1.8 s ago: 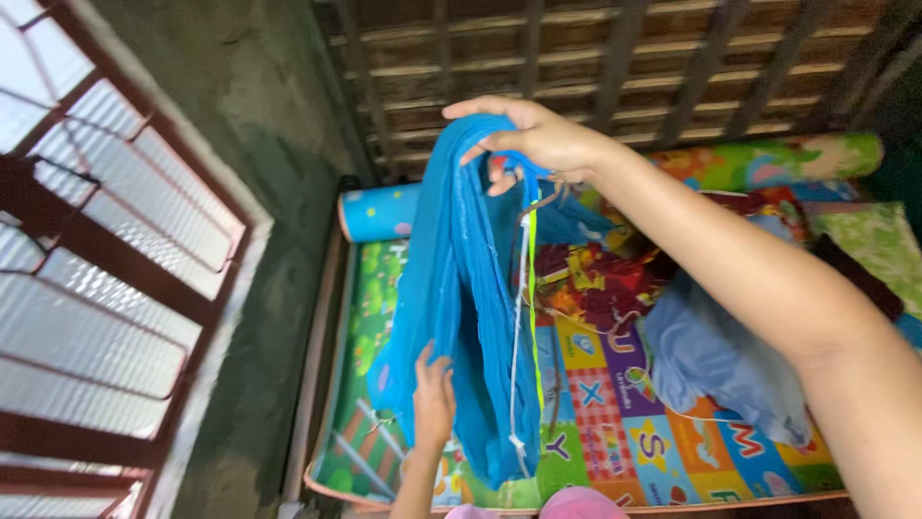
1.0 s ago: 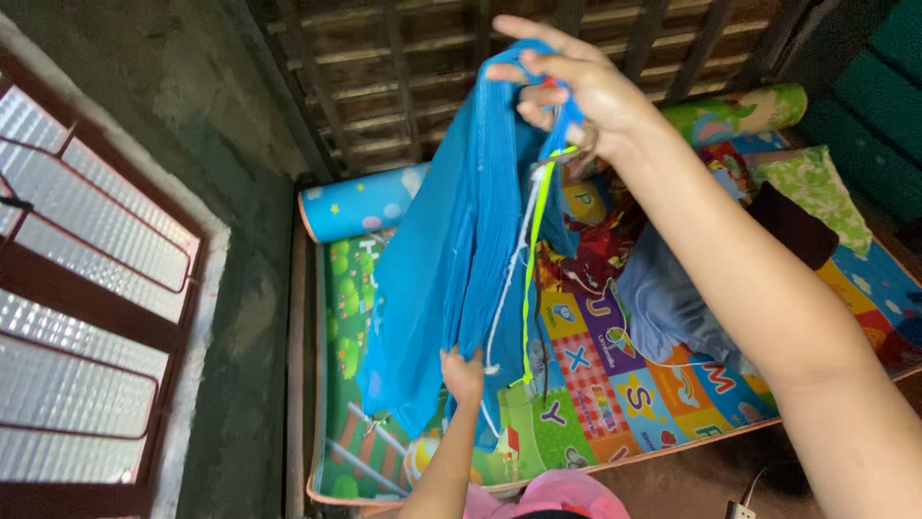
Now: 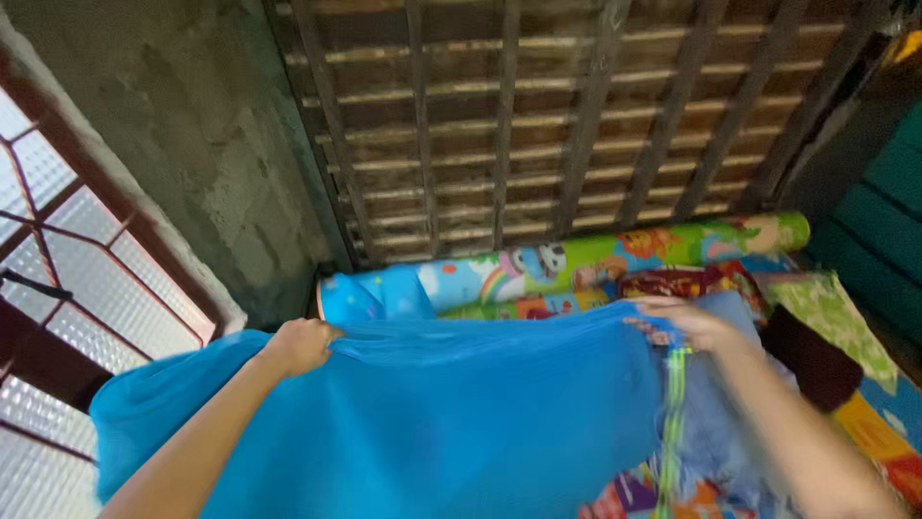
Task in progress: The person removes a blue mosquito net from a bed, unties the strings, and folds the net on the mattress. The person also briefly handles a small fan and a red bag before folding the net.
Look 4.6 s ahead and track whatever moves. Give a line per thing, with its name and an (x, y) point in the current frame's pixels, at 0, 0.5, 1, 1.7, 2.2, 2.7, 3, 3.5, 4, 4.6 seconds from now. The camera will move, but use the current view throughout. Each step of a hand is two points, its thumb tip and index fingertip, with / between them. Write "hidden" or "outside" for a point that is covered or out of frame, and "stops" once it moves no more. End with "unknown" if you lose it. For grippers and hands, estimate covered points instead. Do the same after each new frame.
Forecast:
blue mosquito net with strings: (411, 411) (361, 159) (464, 335) (474, 431) (480, 434) (492, 418) (531, 405) (547, 411) (528, 415) (556, 448)
left hand: (327, 351)/(343, 333) (122, 37)/(113, 34) (405, 471)/(412, 458) outside outside (462, 459)/(459, 450) (625, 462)/(636, 445) (628, 503)/(634, 466) outside (495, 477)/(514, 477)
right hand: (642, 309)/(626, 304) (750, 13)/outside (673, 381)/(659, 380) (618, 516)/(617, 470) outside/(558, 506) outside outside outside outside outside

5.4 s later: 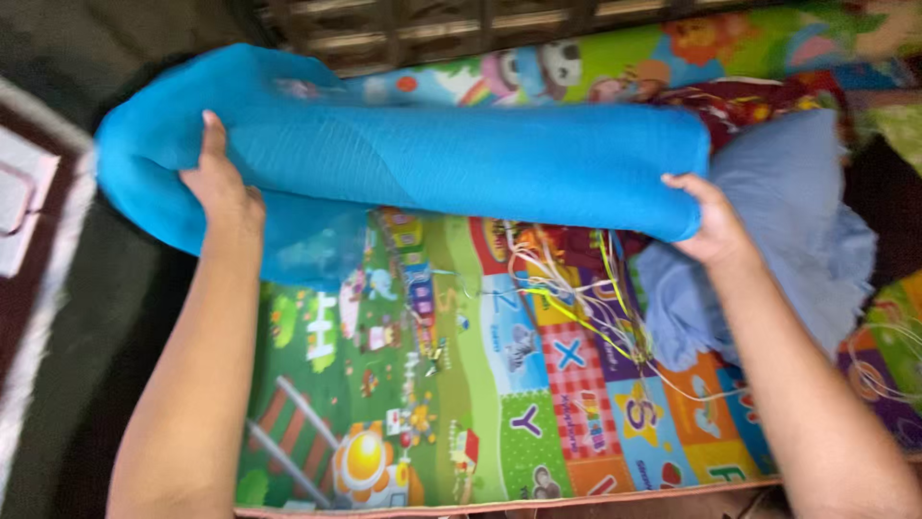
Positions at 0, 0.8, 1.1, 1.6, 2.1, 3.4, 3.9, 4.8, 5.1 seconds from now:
blue mosquito net with strings: (396, 159) (442, 344) (433, 333) (435, 328) (488, 312) (562, 317) (557, 368) (543, 393) (550, 385)
left hand: (212, 116)/(197, 108) (334, 451)/(350, 450) (282, 425)/(310, 421) (284, 408)/(290, 403) (467, 391)/(491, 358) (548, 386)/(558, 367) (519, 421)/(538, 410) (534, 433)/(539, 410) (534, 428)/(538, 411)
right hand: (672, 182)/(650, 175) (619, 354)/(645, 328) (451, 470)/(446, 408) (453, 427)/(467, 365) (504, 434)/(544, 400) (550, 429)/(537, 430) (628, 450)/(663, 427) (564, 443)/(570, 437) (562, 433)/(573, 387)

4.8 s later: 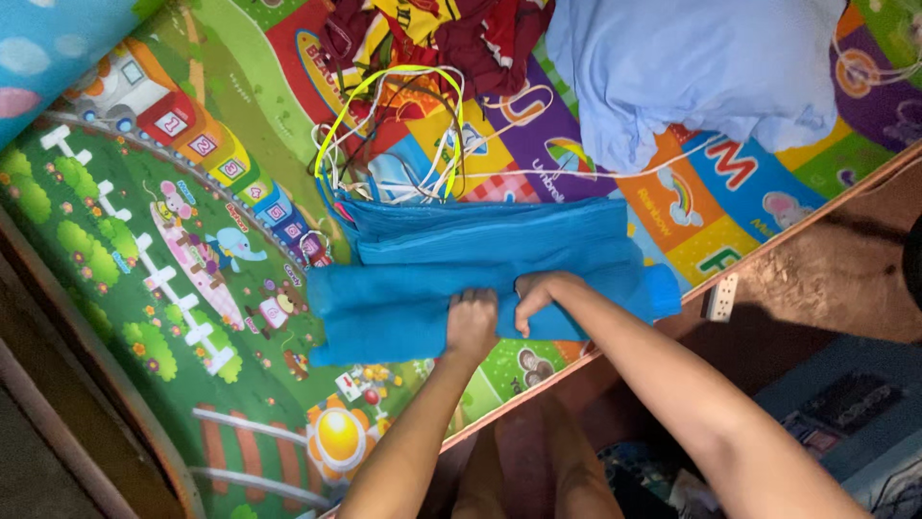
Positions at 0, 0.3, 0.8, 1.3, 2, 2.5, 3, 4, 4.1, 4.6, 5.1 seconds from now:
blue mosquito net with strings: (483, 285) (485, 274) (484, 260) (486, 236) (424, 296) (543, 315) (464, 442) (133, 310) (166, 307) (64, 405) (29, 399)
left hand: (491, 332)/(487, 305) (489, 326)/(488, 301) (502, 304)/(491, 259) (510, 272)/(498, 225) (408, 283)/(445, 281) (462, 392)/(525, 380) outside/(421, 492) (232, 285)/(226, 274) (226, 278)/(250, 254) (40, 391)/(110, 315) (7, 390)/(73, 300)
right hand: (525, 333)/(532, 316) (519, 327)/(508, 275) (521, 298)/(508, 269) (518, 266)/(512, 226) (464, 321)/(438, 312) (489, 66)/(448, 76) outside/(724, 9) (405, 433)/(417, 458) (396, 449)/(398, 469) (598, 175)/(571, 157) (415, 294)/(400, 203)

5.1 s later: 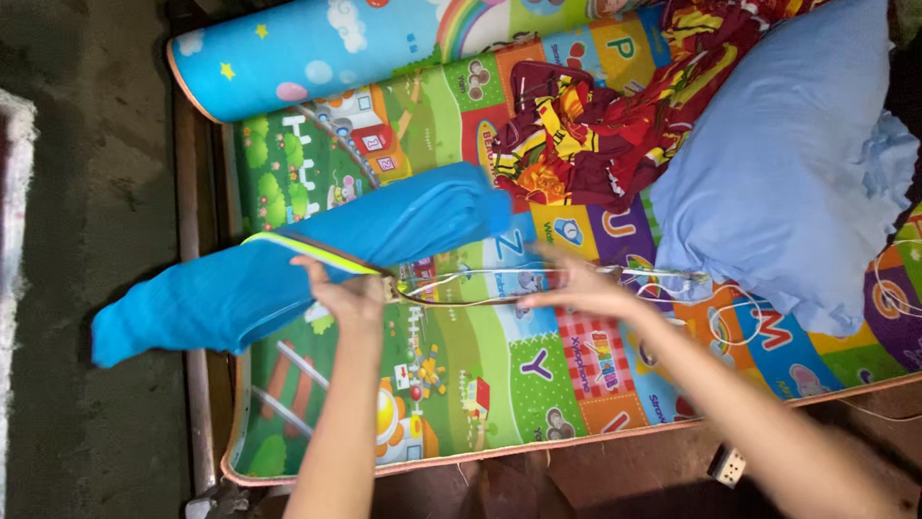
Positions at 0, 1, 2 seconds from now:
blue mosquito net with strings: (295, 267) (315, 245) (464, 273)
left hand: (291, 256)/(330, 224) (373, 261)/(375, 248) (404, 310)/(439, 309)
right hand: (534, 307)/(535, 250) (491, 375)/(501, 394) (464, 396)/(459, 399)

